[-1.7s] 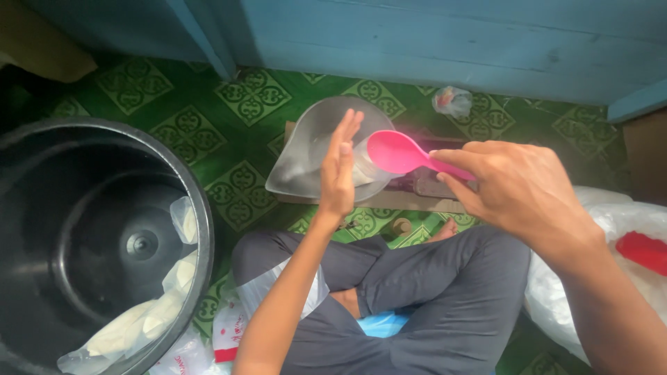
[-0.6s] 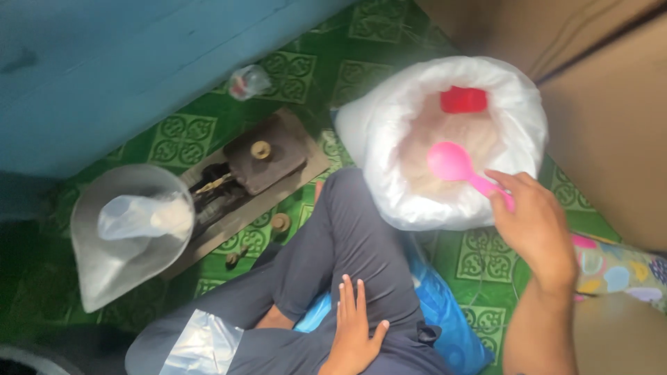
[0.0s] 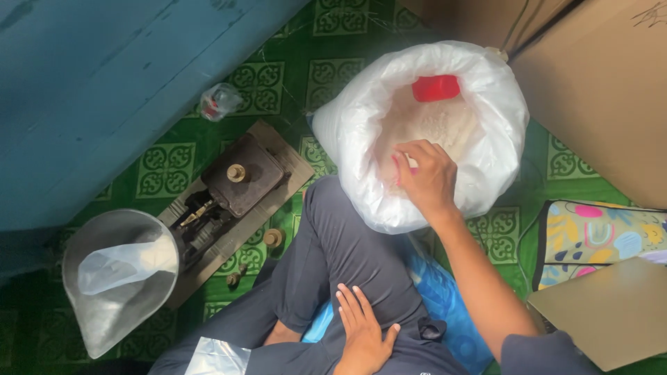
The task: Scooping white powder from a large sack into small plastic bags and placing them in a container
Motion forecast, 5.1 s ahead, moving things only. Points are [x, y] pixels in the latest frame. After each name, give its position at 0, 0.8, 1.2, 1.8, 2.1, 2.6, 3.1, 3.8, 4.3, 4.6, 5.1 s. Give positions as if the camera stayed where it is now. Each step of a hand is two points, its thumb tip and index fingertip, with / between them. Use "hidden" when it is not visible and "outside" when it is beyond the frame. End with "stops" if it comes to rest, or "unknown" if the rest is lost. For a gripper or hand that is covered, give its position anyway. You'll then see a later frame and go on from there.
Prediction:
pink plastic spoon: [401, 160] [410, 190] stops
small clear plastic bag of white powder: [129, 264] [129, 264] [129, 264] [118, 276] [74, 322] [158, 338] [176, 327] [186, 317] [195, 344] [200, 355] [214, 360]
left hand: [398, 323]/[356, 290] [387, 334]/[355, 287] [369, 317]/[360, 283] [324, 342]/[321, 300] outside outside/[130, 372] outside/[146, 372] outside outside outside outside
right hand: [400, 154]/[396, 150] [292, 253]/[284, 230] [130, 293]/[104, 263] [99, 291]/[100, 289] [35, 355]/[39, 350] outside [191, 360]/[180, 318] [216, 330]/[213, 307] [140, 367]/[108, 358] outside outside

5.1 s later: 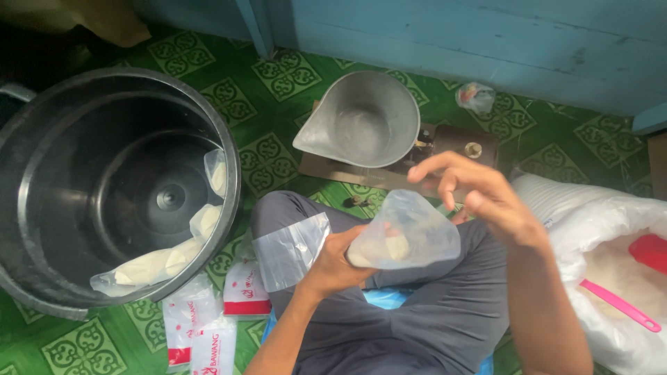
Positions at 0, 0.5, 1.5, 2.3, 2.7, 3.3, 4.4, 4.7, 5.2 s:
small clear plastic bag of white powder: [403, 236] [413, 251] [403, 200] [395, 127] [404, 133] [410, 135] stops
left hand: [390, 269]/[383, 238] [391, 276]/[388, 246] [398, 227]/[389, 176] [379, 123]/[382, 104] [386, 128]/[392, 113] [398, 133]/[400, 114] [406, 141]/[403, 111] [415, 131]/[409, 107] [456, 180]/[467, 167]
right hand: [471, 198]/[446, 212] [456, 217]/[454, 223] [432, 166]/[426, 163] [406, 98]/[401, 92] [417, 106]/[417, 108] [413, 133]/[419, 105] [442, 124]/[445, 119] [429, 140]/[430, 148] [500, 182]/[504, 157]

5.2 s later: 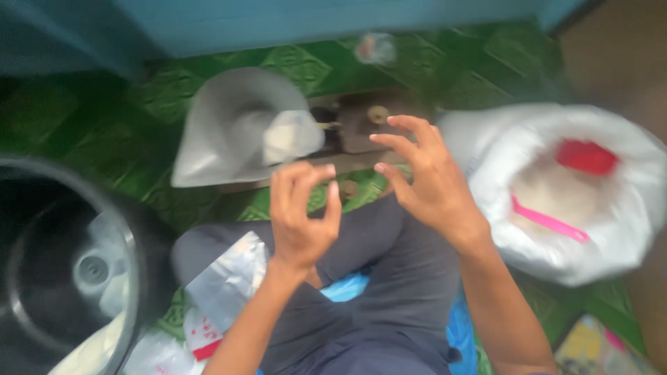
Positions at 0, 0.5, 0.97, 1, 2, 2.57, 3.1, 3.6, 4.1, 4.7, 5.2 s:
pink plastic spoon: [537, 217] [532, 208] [559, 213] [562, 213] [577, 192] [573, 217] [577, 219] [587, 219] [592, 210] [500, 171] [375, 155]
left hand: [330, 184]/[332, 169] [431, 330]/[426, 282] [433, 329]/[420, 279] [432, 329]/[419, 280] [419, 330]/[404, 282] [424, 329]/[407, 282] [425, 329]/[409, 281] [427, 327]/[411, 280] [429, 328]/[415, 279] [426, 332]/[427, 282] [322, 222]/[324, 209]
right hand: [381, 166]/[374, 139] [539, 205]/[545, 209] [576, 241]/[573, 230] [582, 244]/[577, 233] [588, 219]/[577, 197] [589, 244]/[584, 234] [589, 243]/[589, 233] [589, 243]/[598, 232] [604, 239]/[613, 227] [533, 201]/[546, 183] [412, 173]/[415, 154]

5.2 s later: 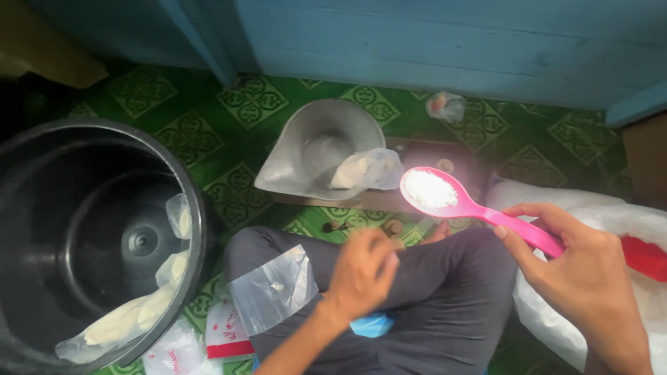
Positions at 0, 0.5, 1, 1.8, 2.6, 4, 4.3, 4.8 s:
pink plastic spoon: [472, 209] [440, 197] [420, 179] [392, 169] [381, 176] [432, 174] [517, 203] [662, 329]
left hand: [394, 256]/[399, 244] [339, 191]/[366, 185] [334, 193]/[361, 186] [365, 194]/[364, 143] [354, 161]/[362, 154] [344, 163]/[357, 141] [343, 196]/[355, 183] [428, 331]/[426, 300]
right hand: [503, 234]/[508, 218] [466, 212]/[467, 205] [442, 187]/[446, 179] [406, 185]/[407, 169] [398, 184]/[398, 183] [458, 195]/[452, 175] [535, 232]/[553, 208] outside

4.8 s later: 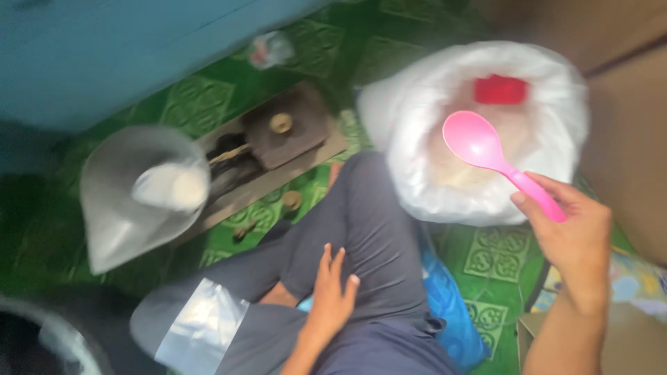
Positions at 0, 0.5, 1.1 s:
pink plastic spoon: [503, 167] [500, 160] [460, 132]
left hand: [354, 278]/[341, 251] [391, 283]/[349, 253] [389, 282]/[347, 252]
right hand: [517, 193]/[529, 174] [501, 176]/[506, 164] [465, 150]/[459, 133]

